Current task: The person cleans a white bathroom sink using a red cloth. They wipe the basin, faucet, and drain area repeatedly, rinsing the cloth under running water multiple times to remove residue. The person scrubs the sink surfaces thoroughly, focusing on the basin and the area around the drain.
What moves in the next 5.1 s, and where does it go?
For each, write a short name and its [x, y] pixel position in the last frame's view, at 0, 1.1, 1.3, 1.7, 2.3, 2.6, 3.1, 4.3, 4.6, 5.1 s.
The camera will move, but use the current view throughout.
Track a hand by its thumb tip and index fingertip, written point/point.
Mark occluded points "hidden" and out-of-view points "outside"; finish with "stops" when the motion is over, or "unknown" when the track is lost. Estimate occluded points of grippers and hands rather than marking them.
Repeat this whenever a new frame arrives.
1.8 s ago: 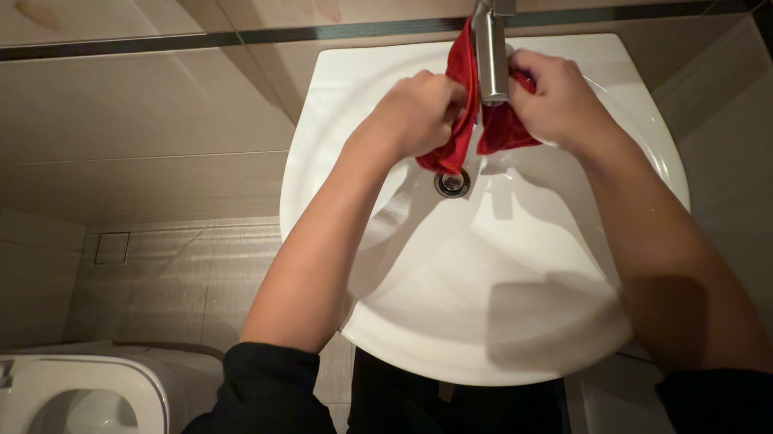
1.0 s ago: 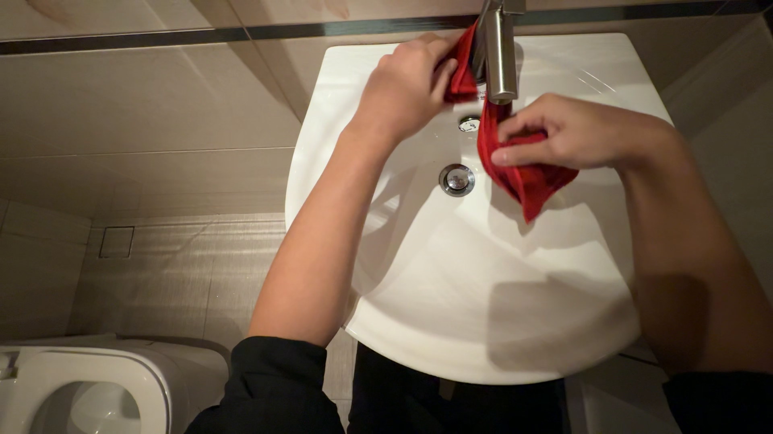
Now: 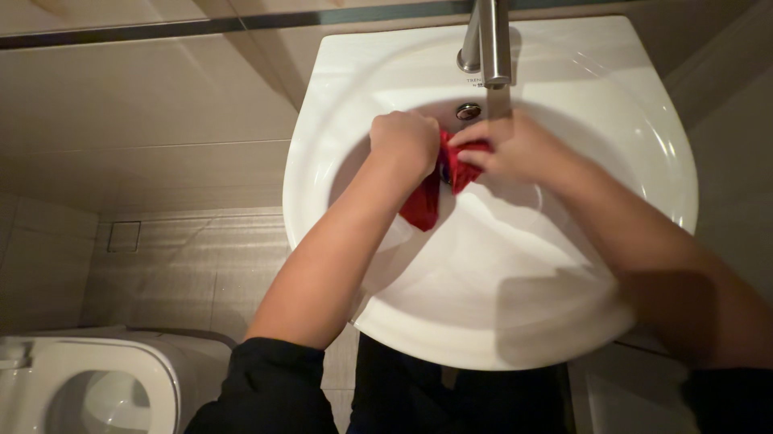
red cloth: [447, 166] [454, 174] [472, 170] [499, 242] [471, 245] [472, 266] [465, 250] [478, 218] [459, 170] [472, 193]
left hand: [422, 147]/[423, 144] [431, 188]/[436, 172] [441, 211]/[441, 193] [500, 254]/[481, 252] [447, 248]/[442, 239] [447, 270]/[426, 264] [442, 261]/[426, 252] [470, 250]/[460, 226] [461, 212]/[449, 173] [464, 241]/[459, 208]
right hand: [464, 159]/[458, 143] [491, 169]/[459, 156] [522, 187]/[495, 168] [531, 254]/[526, 249] [500, 265]/[490, 261] [517, 280]/[516, 283] [490, 278]/[472, 267] [506, 218]/[508, 215] [505, 194]/[484, 155] [500, 185]/[482, 163]

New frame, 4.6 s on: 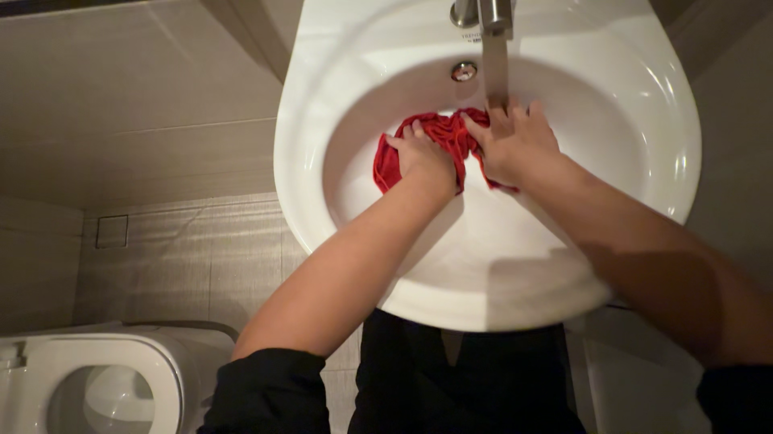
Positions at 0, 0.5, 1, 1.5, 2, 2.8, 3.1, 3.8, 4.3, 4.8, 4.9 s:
red cloth: [444, 140] [459, 163] [459, 160] [451, 150] [360, 212] [344, 30] [359, 24] [361, 110] [427, 50] [479, 63] [537, 37]
left hand: [448, 185]/[434, 144] [453, 215]/[446, 181] [452, 211]/[449, 180] [445, 193]/[437, 156] [375, 243]/[359, 235] [356, 78]/[320, 21] [362, 56]/[321, 6] [363, 154]/[346, 105] [417, 96]/[407, 13] [452, 62]/[450, 57] [476, 68]/[477, 61]
right hand: [494, 164]/[470, 122] [488, 154]/[469, 131] [498, 175]/[498, 166] [481, 169]/[483, 132] [383, 230]/[364, 220] [374, 97]/[364, 49] [377, 70]/[386, 24] [405, 127]/[395, 90] [458, 84]/[461, 62] [523, 36]/[522, 24] outside

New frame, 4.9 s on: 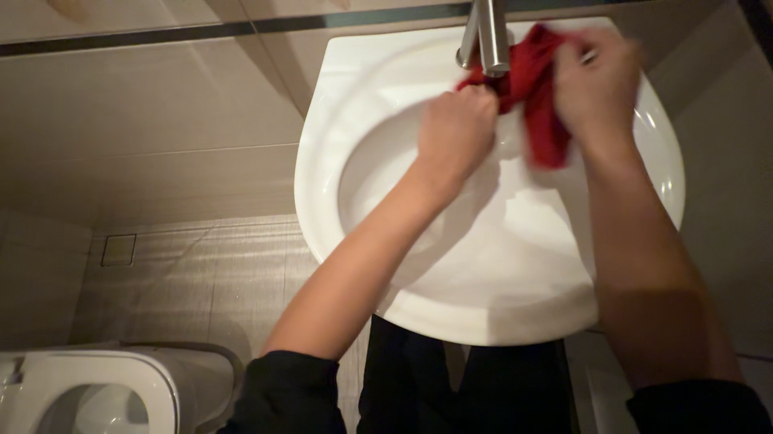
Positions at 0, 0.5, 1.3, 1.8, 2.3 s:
red cloth: [531, 82] [544, 34] [589, 59] [629, 199] [607, 229]
left hand: [476, 108]/[477, 101] [491, 119]/[486, 107] [594, 142]/[583, 75] [628, 261]/[629, 216] [615, 292]/[570, 259]
right hand: [562, 48]/[560, 31] [527, 85]/[518, 57] [600, 88]/[605, 34] [641, 221]/[645, 185] [595, 247]/[605, 218]

